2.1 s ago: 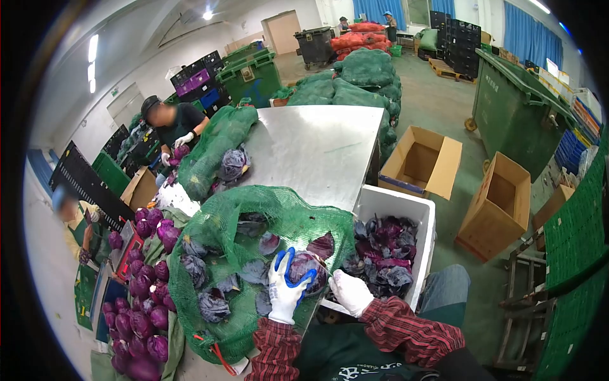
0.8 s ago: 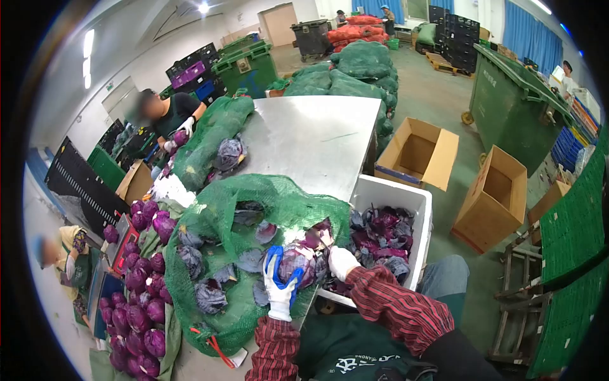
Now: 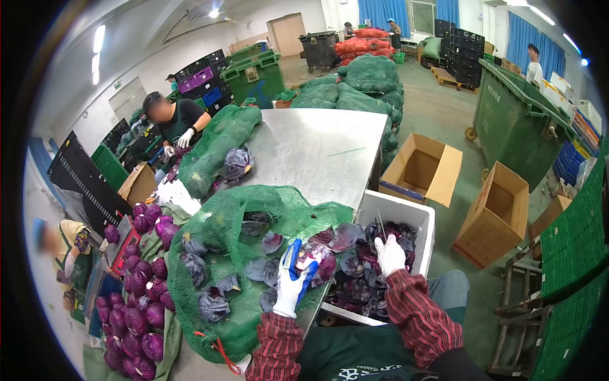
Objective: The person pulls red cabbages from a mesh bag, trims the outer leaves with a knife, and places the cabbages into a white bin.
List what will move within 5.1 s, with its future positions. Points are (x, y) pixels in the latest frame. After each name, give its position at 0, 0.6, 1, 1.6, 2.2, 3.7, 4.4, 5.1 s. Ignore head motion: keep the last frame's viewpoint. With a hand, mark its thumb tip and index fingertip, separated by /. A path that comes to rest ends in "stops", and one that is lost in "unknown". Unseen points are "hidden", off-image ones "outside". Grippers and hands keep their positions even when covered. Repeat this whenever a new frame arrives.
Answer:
large red cabbage: (315, 263) (315, 265) (315, 268) (316, 269) (303, 268) (298, 279) (308, 286) (299, 277)
trimming knife: (382, 228) (358, 229) (342, 229) (324, 242) (323, 273) hidden hidden (307, 251)
left hand: (314, 264)/(297, 243) (321, 261)/(307, 246) (325, 275)/(308, 258) (321, 264)/(310, 249) (295, 259)/(288, 247) (291, 285)/(278, 268) (323, 301)/(299, 266) (286, 276)/(284, 265)
right hand: (375, 239)/(384, 239) (328, 255)/(335, 251) (353, 237)/(354, 247) (335, 257)/(334, 248) (336, 286)/(337, 266) (342, 251)/(358, 236) (316, 267)/(323, 245) (308, 280)/(318, 252)

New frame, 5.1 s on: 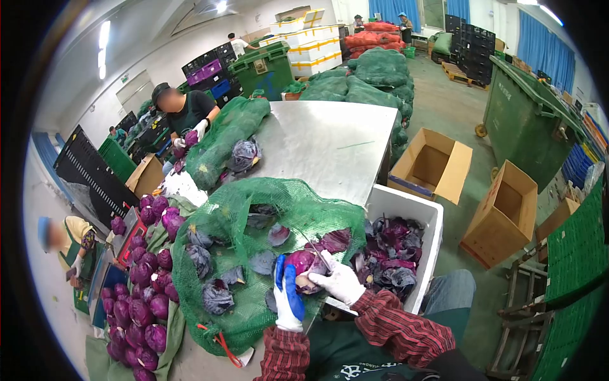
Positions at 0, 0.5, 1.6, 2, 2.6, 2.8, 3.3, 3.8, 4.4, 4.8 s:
large red cabbage: (304, 271) (310, 262) (314, 275) (314, 273) (309, 271) (316, 265) (319, 260) (320, 260) (321, 265) (323, 266)
trimming knife: (312, 246) (323, 246) (318, 255) (316, 258) (326, 253) (338, 242) (338, 264) (350, 276) (344, 235) (344, 255)
left hand: (290, 271)/(288, 259) (315, 258)/(305, 244) (308, 283)/(303, 258) (328, 281)/(311, 247) (299, 275)/(293, 255) (311, 269)/(298, 251) (311, 250)/(305, 237) (311, 250)/(304, 237) (319, 264)/(307, 248) (328, 272)/(307, 251)
right hand: (312, 275)/(323, 247) (325, 261)/(332, 250) (351, 244)/(359, 233) (327, 273)/(331, 263) (321, 280)/(328, 249) (332, 260)/(330, 256) (354, 281)/(353, 271) (361, 290)/(362, 285) (356, 244)/(351, 256) (341, 266)/(351, 247)

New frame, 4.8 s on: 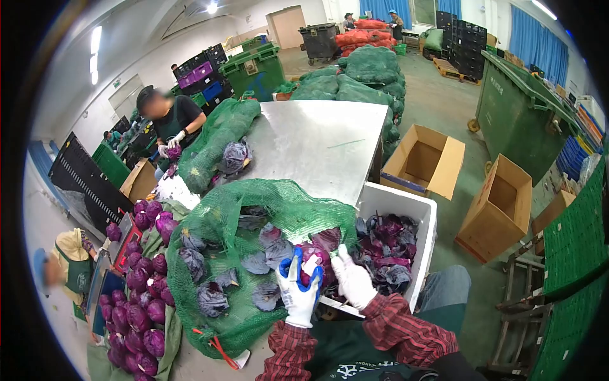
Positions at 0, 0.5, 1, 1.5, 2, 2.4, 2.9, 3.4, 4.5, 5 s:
large red cabbage: (313, 268) (311, 271) (319, 268) (312, 272) (312, 271) (317, 270) (317, 268) (315, 271) (306, 286) (292, 290)
trimming knife: (334, 255) hidden hidden hidden (325, 248) (337, 242) (325, 248) (312, 254) hidden (322, 258)
left hand: (319, 273)/(297, 252) (325, 280)/(300, 252) (332, 278)/(308, 249) (326, 286)/(298, 254) (326, 287)/(294, 259) (329, 282)/(296, 254) (315, 284)/(309, 247) (327, 272)/(308, 244) (311, 301)/(283, 268) (284, 300)/(270, 271)
right hand: (331, 267)/(342, 247) (324, 269)/(332, 239) (330, 241)/(338, 241) (328, 279)/(331, 257) (337, 270)/(334, 255) (346, 252)/(341, 263) (349, 247)/(348, 231) (324, 261)/(326, 239) (352, 247)/(356, 255) (317, 274)/(315, 281)

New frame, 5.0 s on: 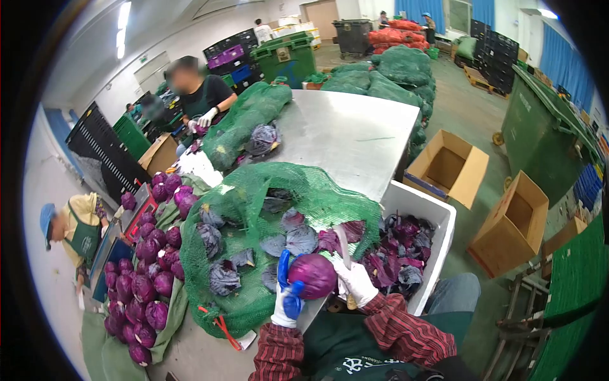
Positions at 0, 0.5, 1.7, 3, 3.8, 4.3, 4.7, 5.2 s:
large red cabbage: (311, 276) (193, 301) hidden hidden hidden hidden hidden hidden
small leafy red cabbage: hidden hidden hidden (243, 237) (241, 238) (247, 246) (331, 261) (327, 261)
trimming knife: (344, 248) (336, 249) (337, 254) (392, 251) (403, 250) (390, 258) (355, 243) (336, 248)
left hand: (303, 285)/(290, 255) (173, 313)/(191, 287) (270, 273)/(277, 258) (240, 235)/(235, 224) (249, 235)/(229, 215) (241, 241)/(239, 227) (335, 282)/(338, 246) (337, 279)/(320, 239)
right hand: (337, 263)/(334, 270) (341, 257)/(344, 251) (337, 260)/(350, 262) (394, 259)/(386, 271) (394, 269)/(395, 268) (383, 276)/(386, 267) (340, 274)/(355, 248) (333, 262)/(349, 238)

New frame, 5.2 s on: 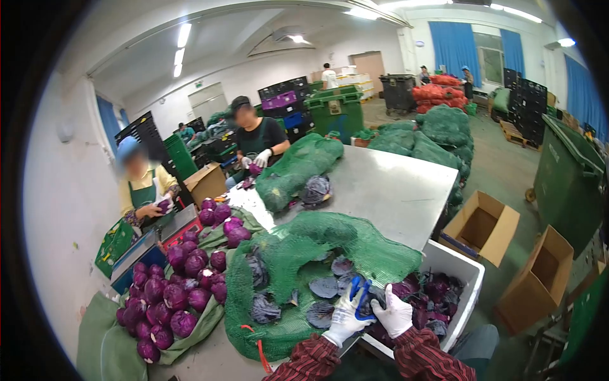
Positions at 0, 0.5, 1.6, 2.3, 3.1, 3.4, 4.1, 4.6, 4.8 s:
small leafy red cabbage: (368, 302) (353, 310) (358, 307) (367, 309) (366, 309) (373, 294) (367, 301) (359, 302) (363, 305)
trimming knife: (378, 291) (446, 291) (381, 310) (382, 312) hidden hidden (402, 282) (440, 291) (427, 293)
left hand: (374, 320)/(366, 282) (355, 322)/(346, 293) (371, 309)/(353, 289) (378, 311)/(363, 291) (373, 314)/(357, 293) (385, 291)/(376, 274) (370, 303)/(365, 287) (350, 300)/(345, 289) (355, 299)/(347, 285)
right hand: (373, 303)/(390, 284) (433, 305)/(442, 300) (379, 332)/(380, 332) (379, 332)/(382, 333) (379, 317)/(383, 307) (394, 301)/(401, 281) (404, 300)/(411, 283) (432, 303)/(430, 310) (401, 310)/(401, 303)

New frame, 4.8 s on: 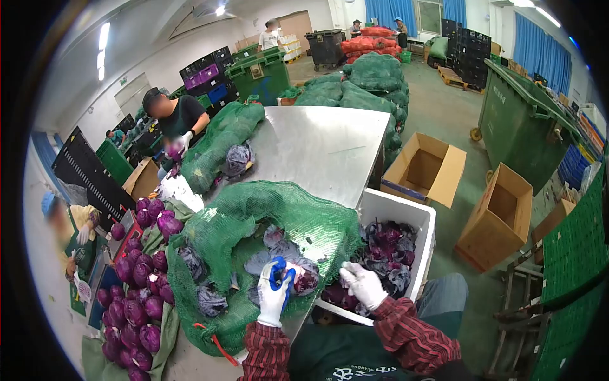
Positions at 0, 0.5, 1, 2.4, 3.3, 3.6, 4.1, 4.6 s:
trimming knife: (372, 250) (317, 266) hidden (310, 247) (317, 252) (319, 253) (313, 253) (322, 269)
left hand: (290, 273)/(278, 259) (316, 276)/(298, 259) (306, 280)/(291, 267) (314, 297)/(296, 269) (312, 296)/(295, 267) (305, 294)/(289, 264) (297, 280)/(286, 267) (290, 261)/(287, 250)
right hand: (344, 275)/(344, 267) (321, 277)/(329, 260) (337, 248)/(335, 260) (301, 272)/(309, 275) (298, 282)/(302, 269) (325, 273)/(328, 275) (306, 280)/(313, 262) (331, 279)/(332, 271)

